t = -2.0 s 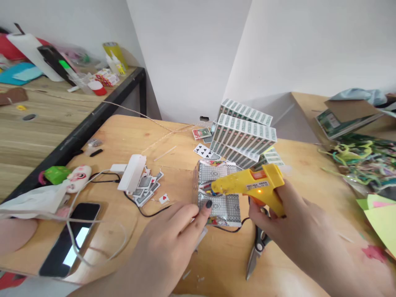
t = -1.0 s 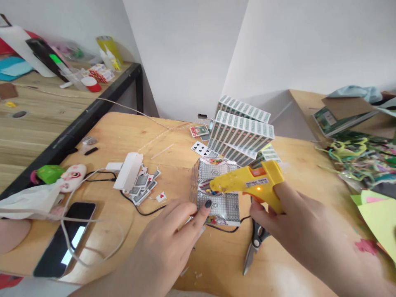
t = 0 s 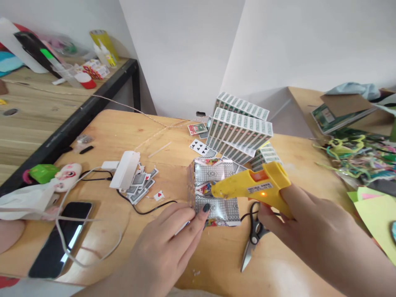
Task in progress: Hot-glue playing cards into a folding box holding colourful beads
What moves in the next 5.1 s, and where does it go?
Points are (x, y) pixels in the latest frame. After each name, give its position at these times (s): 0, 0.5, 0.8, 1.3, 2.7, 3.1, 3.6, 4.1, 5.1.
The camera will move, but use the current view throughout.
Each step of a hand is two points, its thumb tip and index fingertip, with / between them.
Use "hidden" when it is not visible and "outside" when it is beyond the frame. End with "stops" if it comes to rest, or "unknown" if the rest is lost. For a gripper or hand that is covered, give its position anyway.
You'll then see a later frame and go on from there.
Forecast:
yellow hot glue gun: (260, 184) (267, 183) (259, 179) (263, 176) hidden (269, 173) (264, 176) (278, 171) (301, 167)
playing-card box with colourful bead pattern inside: (215, 192) (217, 194) (216, 194) (218, 195) (217, 193) (218, 194) (219, 195) (218, 194) (212, 176)
left hand: (195, 224)/(213, 215) (198, 231)/(222, 216) (197, 232)/(223, 219) (200, 232)/(226, 219) (200, 230)/(220, 217) (201, 232)/(224, 215) (201, 235)/(227, 221) (201, 232)/(224, 217) (196, 198)/(206, 188)
right hand: (274, 206)/(268, 207) (283, 209)/(299, 216) (272, 199)/(293, 212) (277, 196)/(292, 202) unknown

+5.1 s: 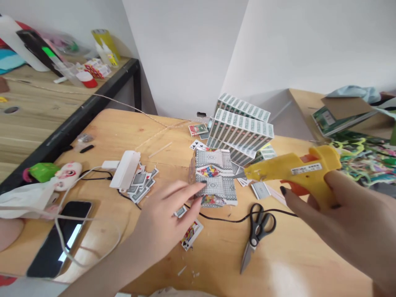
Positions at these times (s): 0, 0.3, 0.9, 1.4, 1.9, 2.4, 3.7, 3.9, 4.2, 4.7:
yellow hot glue gun: (303, 170) (302, 173) (286, 190) (288, 205) (292, 224) (280, 227) (265, 201) (262, 201) (264, 203) (266, 203)
playing-card box with colourful bead pattern inside: (213, 177) (218, 176) (214, 177) (212, 175) (212, 176) (213, 175) (215, 170) stops
left hand: (197, 199)/(207, 189) (201, 194)/(209, 180) (202, 192)/(206, 179) (201, 191)/(205, 181) (202, 191)/(206, 182) (204, 190)/(207, 179) (204, 186)/(212, 170) stops
right hand: (290, 189)/(331, 209) (279, 189)/(313, 209) (261, 203)/(293, 225) (260, 213)/(281, 233) (280, 228)/(287, 221) (270, 227)/(271, 215) (255, 214)/(266, 230) (254, 214)/(264, 231) (255, 218)/(266, 235) (257, 217)/(263, 226)

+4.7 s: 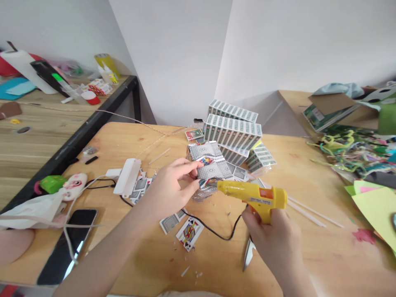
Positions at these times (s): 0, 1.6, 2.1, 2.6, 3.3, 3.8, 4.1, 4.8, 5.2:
yellow hot glue gun: (256, 196) (299, 201) (236, 187) (235, 187) (235, 187) (235, 186) (234, 185) stops
playing-card box with colourful bead pattern inside: (208, 167) (208, 167) (187, 175) (186, 182) (183, 171) stops
left hand: (199, 181)/(206, 168) (197, 182)/(203, 169) (175, 200)/(180, 187) (169, 217)/(168, 205) (182, 205)/(180, 200) (183, 207)/(181, 204) stops
right hand: (250, 209)/(256, 217) (272, 207)/(284, 216) (230, 193)/(240, 191) (218, 190)/(214, 181) (211, 186)/(208, 176) (242, 198)/(242, 197) (241, 197)/(241, 199) (240, 196)/(242, 203) (237, 196)/(238, 197)

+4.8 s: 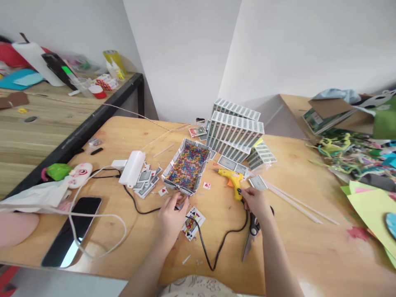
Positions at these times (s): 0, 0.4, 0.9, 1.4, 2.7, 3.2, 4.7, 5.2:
yellow hot glue gun: (235, 179) (234, 178) (233, 177) (245, 176) stops
playing-card box with colourful bead pattern inside: (187, 166) (187, 166) (187, 166) (188, 167) (187, 167) (195, 174) (200, 179) (200, 179)
black smartphone: (72, 231) (72, 231) (72, 231) (72, 231) (72, 231) (72, 231) (72, 231) (94, 213)
left hand: (186, 199)/(183, 195) (186, 199)/(183, 195) (185, 198)/(181, 197) (185, 199)/(182, 199) (156, 165)/(173, 163) (179, 172)/(184, 166) unknown
right hand: (240, 191)/(242, 198) (238, 191)/(239, 193) (234, 188)/(237, 190) (248, 185)/(253, 182) (205, 176)/(207, 166) (209, 171)/(210, 162) (215, 175)/(212, 165) (218, 177)/(214, 168)

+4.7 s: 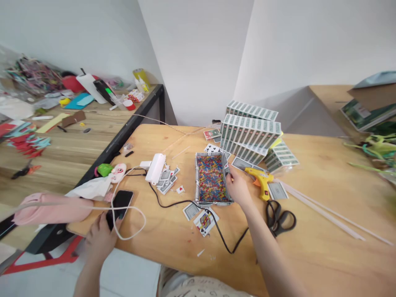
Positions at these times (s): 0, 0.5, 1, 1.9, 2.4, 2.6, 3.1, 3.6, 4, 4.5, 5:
black smartphone: (118, 210) (128, 202) (130, 199) (131, 199) (132, 199) (132, 198) (132, 199) (132, 199) (129, 206) (130, 203) (130, 203)
right hand: (228, 176)/(226, 165) (231, 178)/(228, 168) (230, 177)/(229, 167) (226, 182)/(228, 166) (207, 192)/(203, 188) (207, 193)/(202, 191) (206, 194)/(204, 197) (203, 192)/(203, 183) (204, 189)/(203, 189) (205, 199)/(203, 205) (216, 187)/(211, 179)

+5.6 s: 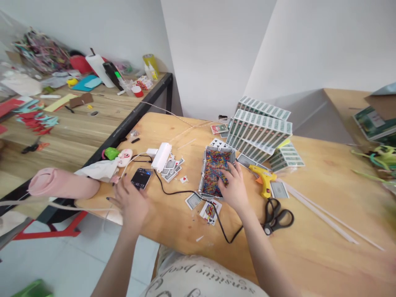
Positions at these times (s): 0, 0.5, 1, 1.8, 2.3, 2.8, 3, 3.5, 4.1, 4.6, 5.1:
left hand: (144, 187)/(129, 176) (147, 211)/(134, 201) unknown
right hand: (221, 179)/(219, 172) (221, 179)/(223, 167) (202, 188)/(208, 189) (202, 186)/(204, 181) (200, 185)/(204, 185) (201, 184)/(203, 190) (205, 180)/(205, 176) (209, 182)/(211, 180) (212, 186)/(212, 183) (214, 187)/(212, 181) (209, 186)/(203, 182)

